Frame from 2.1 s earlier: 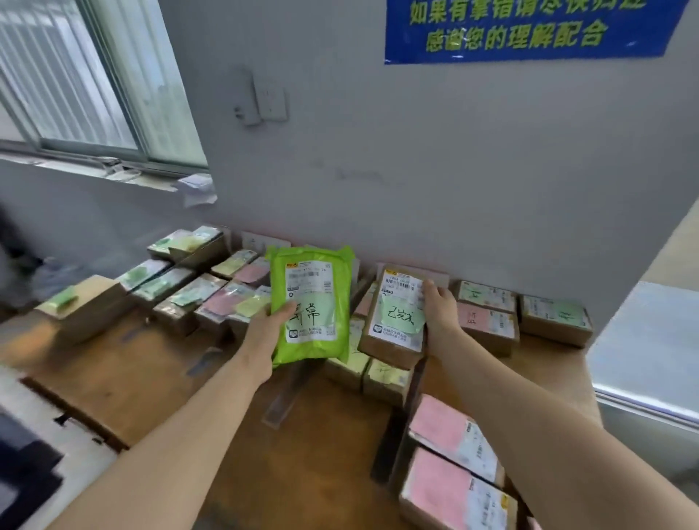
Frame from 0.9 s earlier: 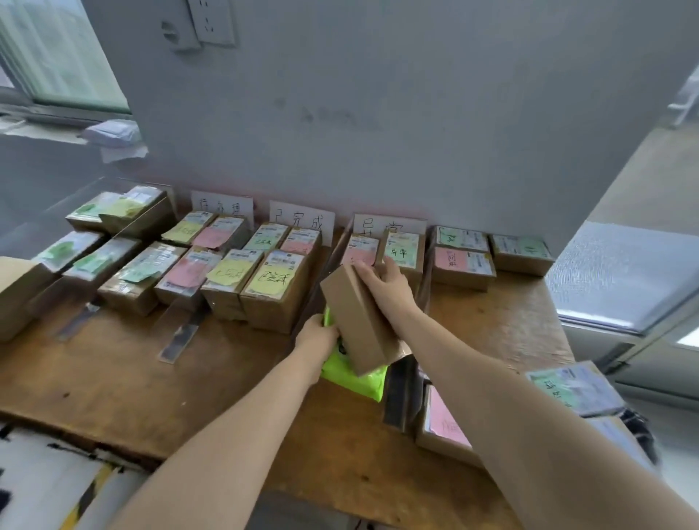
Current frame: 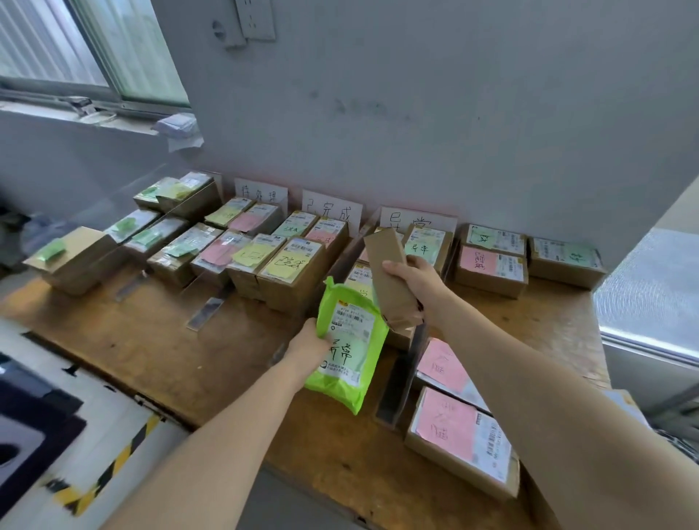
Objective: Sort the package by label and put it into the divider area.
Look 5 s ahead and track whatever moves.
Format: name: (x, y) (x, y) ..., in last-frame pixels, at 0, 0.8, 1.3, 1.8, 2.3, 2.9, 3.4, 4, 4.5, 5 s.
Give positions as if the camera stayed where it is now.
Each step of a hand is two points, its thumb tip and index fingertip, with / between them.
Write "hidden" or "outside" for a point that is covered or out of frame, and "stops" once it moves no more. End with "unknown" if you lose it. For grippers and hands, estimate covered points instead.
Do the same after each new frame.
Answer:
lime green mailer bag: (346, 345) (328, 363) stops
cardboard box with green 已完成 note: (392, 278) (382, 284) (358, 264) (252, 250) (219, 277) (226, 320) (222, 312) stops
cardboard box with pink 待处理 note: (448, 372) (448, 372) (448, 372) (448, 372) (448, 372) (448, 372) (448, 372) (448, 372) (448, 372) (463, 375)
left hand: (328, 332)/(325, 325) (344, 405)/(343, 344) (325, 302)/(322, 294) (234, 263)/(241, 256) (189, 263)/(206, 266) (199, 291)/(211, 280) (199, 286)/(208, 270) (296, 287)/(306, 282) (474, 333)/(478, 326) (496, 303)/(498, 301)
right hand: (383, 264)/(399, 261) (372, 271)/(395, 263) (351, 249)/(360, 250) (267, 234)/(252, 246) (207, 281)/(224, 277) (227, 321)/(244, 316) (241, 300)/(252, 290) (347, 305)/(353, 291) (521, 356)/(518, 343) (472, 396)/(467, 346)

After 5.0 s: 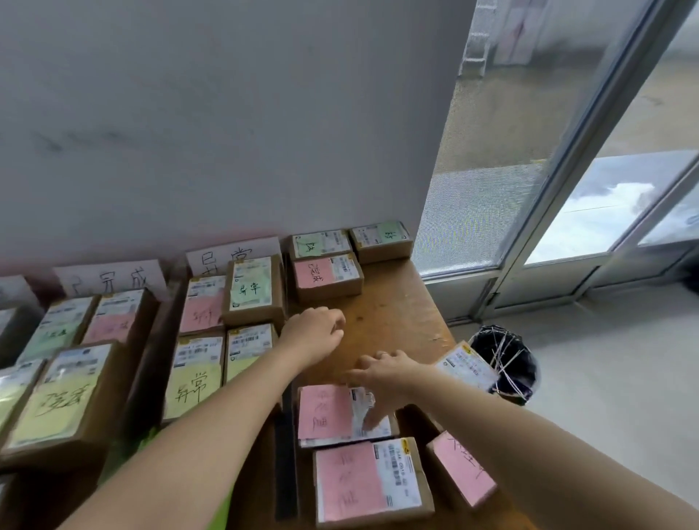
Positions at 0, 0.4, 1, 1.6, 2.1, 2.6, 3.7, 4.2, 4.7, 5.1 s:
cardboard box with pink 待处理 note: (345, 414) (340, 381) (372, 370) (333, 270) (306, 261) (311, 255) outside outside outside outside
cardboard box with pink 已完成 note: (328, 276) (328, 276) (328, 276) (328, 276) (339, 266) (360, 241) outside outside (81, 528) outside
left hand: (345, 322)/(346, 316) (342, 328)/(344, 316) (371, 330)/(335, 310) (330, 254)/(329, 261) (303, 242)/(300, 245) (299, 231)/(308, 241) outside outside outside outside
right hand: (362, 428)/(338, 374) (364, 382)/(348, 332) (358, 315)/(369, 313) (366, 267)/(359, 283) (337, 263)/(344, 276) (378, 215)/(387, 233) outside/(21, 416) (37, 474)/(79, 461) (56, 497)/(118, 457) (48, 520)/(123, 467)

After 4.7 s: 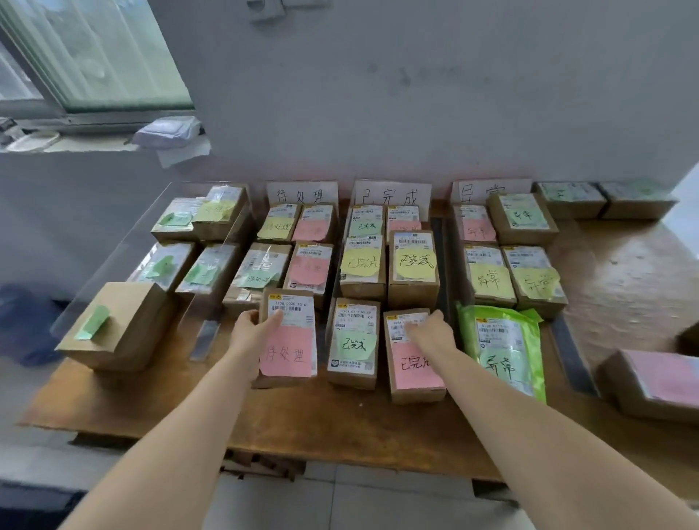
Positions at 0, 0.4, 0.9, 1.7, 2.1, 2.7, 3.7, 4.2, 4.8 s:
cardboard box with pink 待处理 note: (288, 337) (305, 342) stops
cardboard box with pink 已完成 note: (414, 354) (405, 355) (397, 349) (407, 346) stops
cardboard box with pink 处理中 note: outside outside outside outside outside outside outside (683, 300) (684, 258)
left hand: (280, 310)/(261, 311) (303, 327)/(294, 312) (298, 317)/(283, 296) (459, 269)/(458, 262) (648, 288)/(639, 282) outside outside outside/(698, 269) outside/(695, 234)
right hand: (410, 325)/(436, 315) (407, 338)/(445, 321) (405, 326)/(430, 312) (604, 298)/(600, 278) outside outside outside outside outside

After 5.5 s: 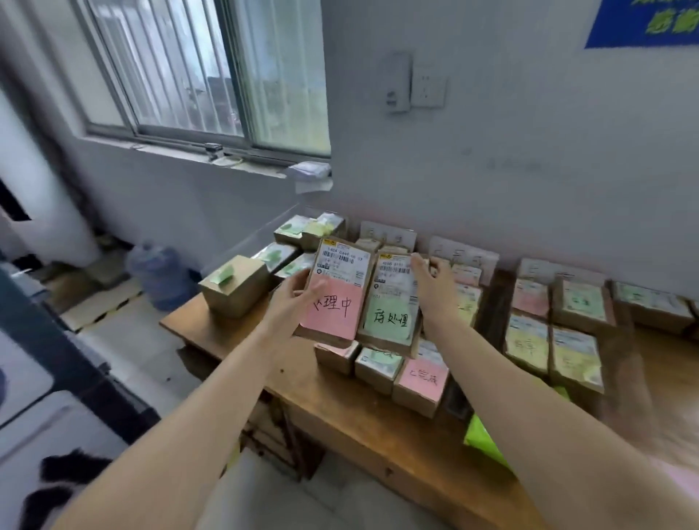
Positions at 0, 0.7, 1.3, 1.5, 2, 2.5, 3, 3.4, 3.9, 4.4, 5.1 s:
cardboard box with pink 处理中 note: (335, 291) (251, 266) (284, 286) (274, 300) (271, 307) (274, 308) (268, 304) stops
cardboard box with green 待处理 note: (393, 302) (317, 284) (318, 307) (317, 304) (302, 317) (298, 327) (295, 322) stops
cardboard box with pink 待处理 note: (696, 514) (696, 514) (696, 514) (696, 514) (696, 514) (696, 514) (696, 514) (696, 514) (696, 514) (692, 510) outside
left hand: (328, 281)/(314, 269) (240, 254)/(233, 245) (271, 270)/(268, 263) (262, 280)/(263, 276) (264, 306)/(271, 291) (259, 311)/(279, 300) (272, 287)/(282, 280) (306, 274)/(317, 272) (501, 386)/(510, 378) outside outside
right hand: (414, 256)/(425, 259) (326, 244)/(333, 252) (331, 271)/(346, 280) (331, 270)/(345, 278) (314, 281)/(321, 291) (305, 312)/(308, 310) (309, 301)/(319, 297) (343, 296)/(354, 292) (552, 425)/(563, 423) outside outside

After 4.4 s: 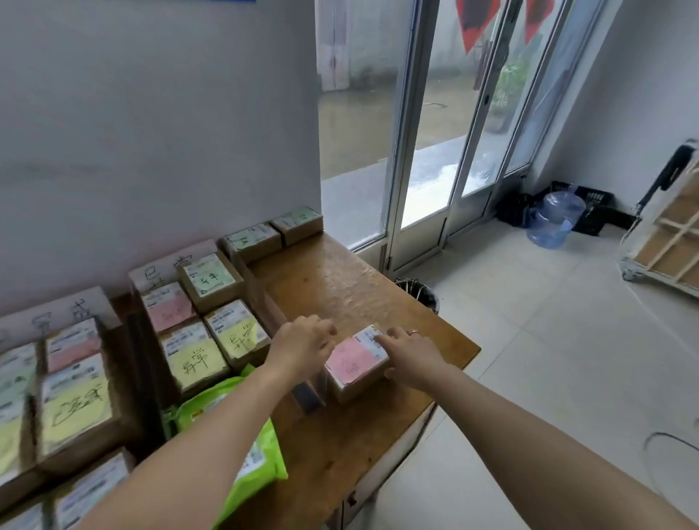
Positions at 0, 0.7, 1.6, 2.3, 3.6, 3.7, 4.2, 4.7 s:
cardboard box with pink 待处理 note: (356, 361) (341, 302) (290, 245) (289, 258) (178, 383) (173, 390) (169, 391) (185, 392)
cardboard box with green 异常 note: (297, 224) (297, 224) (297, 224) (301, 229) (266, 322) (265, 327) (260, 358) (284, 376)
left hand: (338, 334)/(339, 326) (355, 271)/(340, 276) (297, 223)/(271, 231) (299, 235)/(276, 245) (208, 367)/(160, 398) (197, 378)/(146, 411) (162, 393)/(106, 399) (169, 399)/(134, 390)
right hand: (387, 368)/(373, 332) (363, 292)/(334, 258) (327, 231)/(324, 218) (309, 240)/(294, 221) (237, 339)/(214, 298) (232, 348)/(211, 306) (240, 386)/(242, 335) (267, 395)/(269, 349)

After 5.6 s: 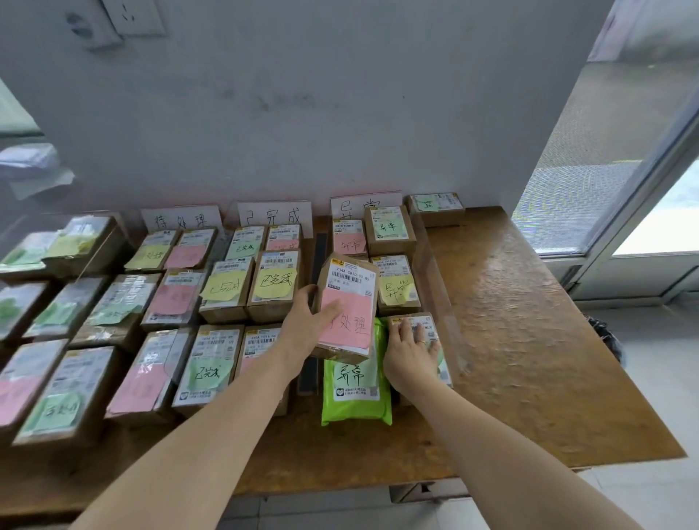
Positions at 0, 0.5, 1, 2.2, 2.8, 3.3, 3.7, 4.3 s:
cardboard box with pink 待处理 note: (345, 308) (324, 280) (222, 264) (136, 237) (125, 235) (124, 239) (124, 239) hidden
left hand: (339, 300)/(317, 285) (298, 268)/(301, 272) (184, 291)/(190, 284) (76, 256)/(72, 266) (78, 258)/(88, 266) (78, 253)/(85, 247) (255, 247)/(257, 245) (445, 229)/(444, 219)
right hand: (396, 344)/(397, 318) (328, 271)/(337, 265) (234, 247)/(252, 243) (148, 225)/(171, 225) (146, 226)/(166, 228) (179, 252)/(193, 236) (336, 261)/(349, 240) (505, 249)/(511, 231)

